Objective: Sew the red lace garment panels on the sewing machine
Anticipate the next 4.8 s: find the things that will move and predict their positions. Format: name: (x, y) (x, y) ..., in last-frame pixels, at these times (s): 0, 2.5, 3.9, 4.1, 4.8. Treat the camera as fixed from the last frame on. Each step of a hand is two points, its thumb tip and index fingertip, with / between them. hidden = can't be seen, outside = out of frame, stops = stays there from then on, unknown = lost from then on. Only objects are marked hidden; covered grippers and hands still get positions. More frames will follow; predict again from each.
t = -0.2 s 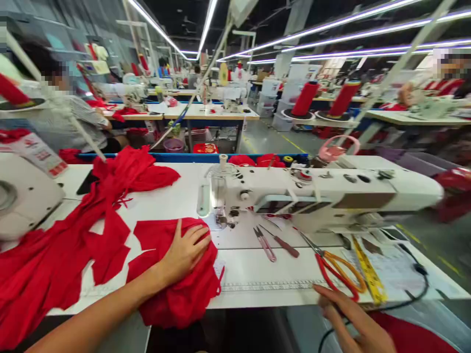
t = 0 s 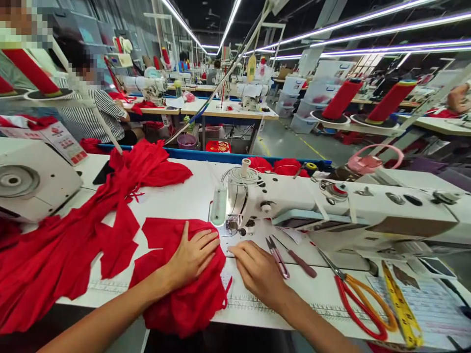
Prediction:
red lace garment: (184, 280) (199, 252) (219, 280) (208, 282) (184, 251)
left hand: (213, 250)/(222, 241) (225, 232)/(221, 235) (200, 311)/(203, 291) (184, 287)/(187, 288) (215, 250)/(221, 248)
right hand: (242, 253)/(229, 250) (251, 247)/(230, 237) (257, 266)/(235, 252) (250, 262)/(232, 257) (236, 255)/(226, 258)

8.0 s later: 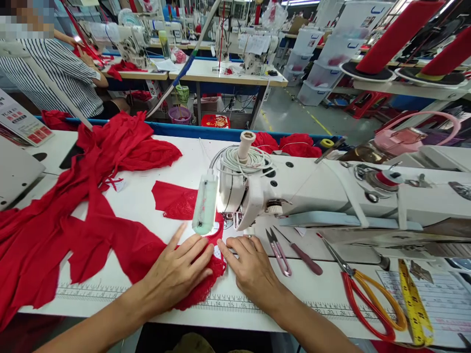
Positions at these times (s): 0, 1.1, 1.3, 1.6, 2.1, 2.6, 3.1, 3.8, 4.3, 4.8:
red lace garment: (169, 258) (176, 267) (177, 266) (176, 266) (176, 270) stops
left hand: (211, 262)/(214, 248) (217, 261)/(220, 247) (216, 260)/(221, 246) (209, 258)/(220, 243) (213, 249)/(220, 247) (217, 241)/(215, 247) (218, 240)/(215, 247) (213, 251)/(219, 246) (213, 252)/(219, 246) (210, 254)/(219, 246)
right hand: (236, 252)/(217, 242) (248, 253)/(220, 239) (247, 256)/(222, 246) (232, 259)/(223, 260) (236, 256)/(225, 260) (239, 257)/(225, 262) (239, 258)/(226, 262) (239, 257)/(225, 260) (240, 256)/(225, 256) (239, 250)/(220, 245)

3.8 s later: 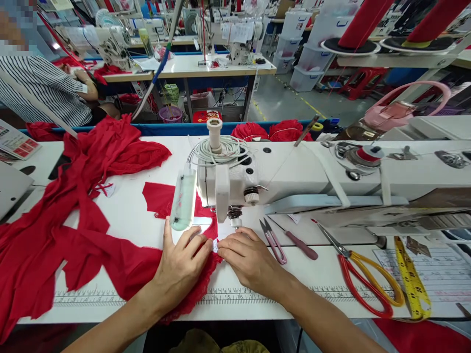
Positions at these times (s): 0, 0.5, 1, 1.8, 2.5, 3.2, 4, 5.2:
red lace garment: (166, 269) (166, 268) (166, 269) (165, 274) (163, 274) (163, 270) (168, 280) (180, 273)
left hand: (205, 247)/(211, 242) (205, 248)/(212, 242) (202, 250)/(211, 242) (204, 255)/(211, 244) (194, 270)/(205, 263) (196, 267)/(206, 257) (188, 189)/(177, 199) (205, 234)/(205, 228)
right hand: (231, 251)/(217, 255) (232, 249)/(217, 250) (231, 244)/(212, 241) (240, 248)/(214, 238) (231, 247)/(212, 242) (228, 246)/(211, 242) (237, 249)/(214, 243) (231, 246)/(214, 241)

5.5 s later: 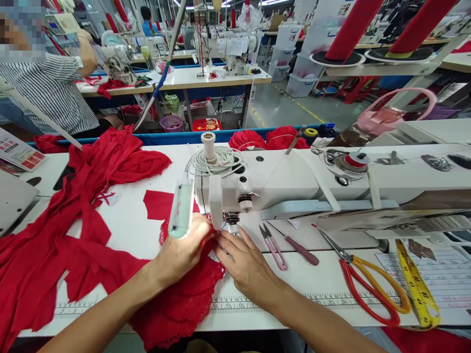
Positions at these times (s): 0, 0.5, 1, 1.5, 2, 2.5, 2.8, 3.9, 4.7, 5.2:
left hand: (207, 231)/(212, 236) (198, 242)/(211, 237) (201, 248)/(210, 248) (199, 244)/(212, 242) (201, 245)/(212, 242) stops
right hand: (228, 255)/(212, 248) (234, 253)/(216, 248) (231, 254)/(214, 246) (232, 253)/(216, 247) (241, 255)/(215, 242) (243, 251)/(218, 242) (239, 249)/(218, 243) (235, 249)/(221, 246) (245, 249)/(224, 241) (240, 249)/(219, 244)

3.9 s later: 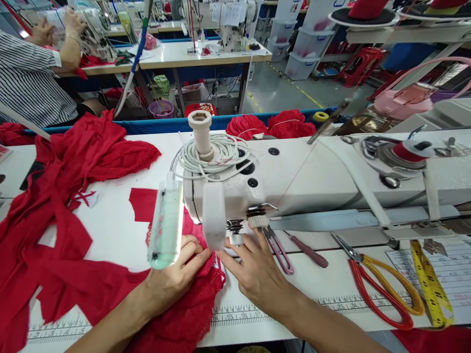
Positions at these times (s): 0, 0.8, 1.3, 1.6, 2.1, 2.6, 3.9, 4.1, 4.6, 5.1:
red lace garment: (180, 288) (180, 289) (178, 290) (179, 289) (179, 287) (178, 288) (172, 293) stops
left hand: (197, 253)/(211, 251) (197, 254)/(212, 252) (198, 254)/(212, 250) (199, 255)/(211, 250) (194, 255)/(209, 248) (186, 245)/(200, 240) (196, 258)/(208, 255) (192, 264)/(207, 254) stops
right hand: (235, 254)/(219, 252) (246, 254)/(222, 246) (242, 255)/(217, 250) (241, 256)/(212, 248) (243, 261)/(216, 252) (242, 258)/(215, 249) (242, 259)/(213, 253) (243, 259)/(213, 252) (247, 258)/(216, 253) (248, 258)/(215, 249)

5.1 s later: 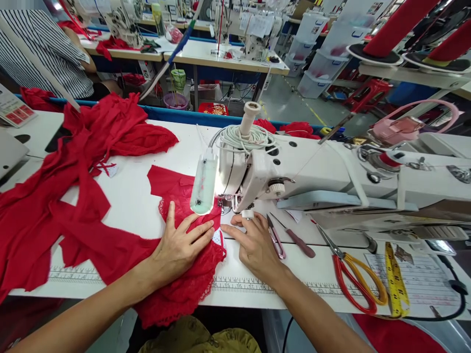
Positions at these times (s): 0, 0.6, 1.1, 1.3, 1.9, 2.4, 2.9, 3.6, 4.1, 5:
red lace garment: (180, 258) (178, 258) (181, 255) (182, 255) (183, 255) (187, 256) (188, 254) stops
left hand: (199, 236)/(215, 229) (197, 236)/(214, 229) (197, 235)/(214, 229) (197, 235)/(215, 228) (194, 230)/(197, 204) (198, 222)/(214, 223) (207, 225)/(215, 225) (205, 224)/(217, 224) (204, 226)/(218, 223) (213, 228)/(221, 226)
right hand: (249, 239)/(221, 227) (228, 242)/(220, 248) (240, 241)/(221, 240) (243, 235)/(221, 226) (243, 236)/(221, 228) (235, 235)/(219, 231) (237, 235)/(221, 229) (237, 235)/(221, 227) (236, 234)/(221, 228) (250, 234)/(230, 223)

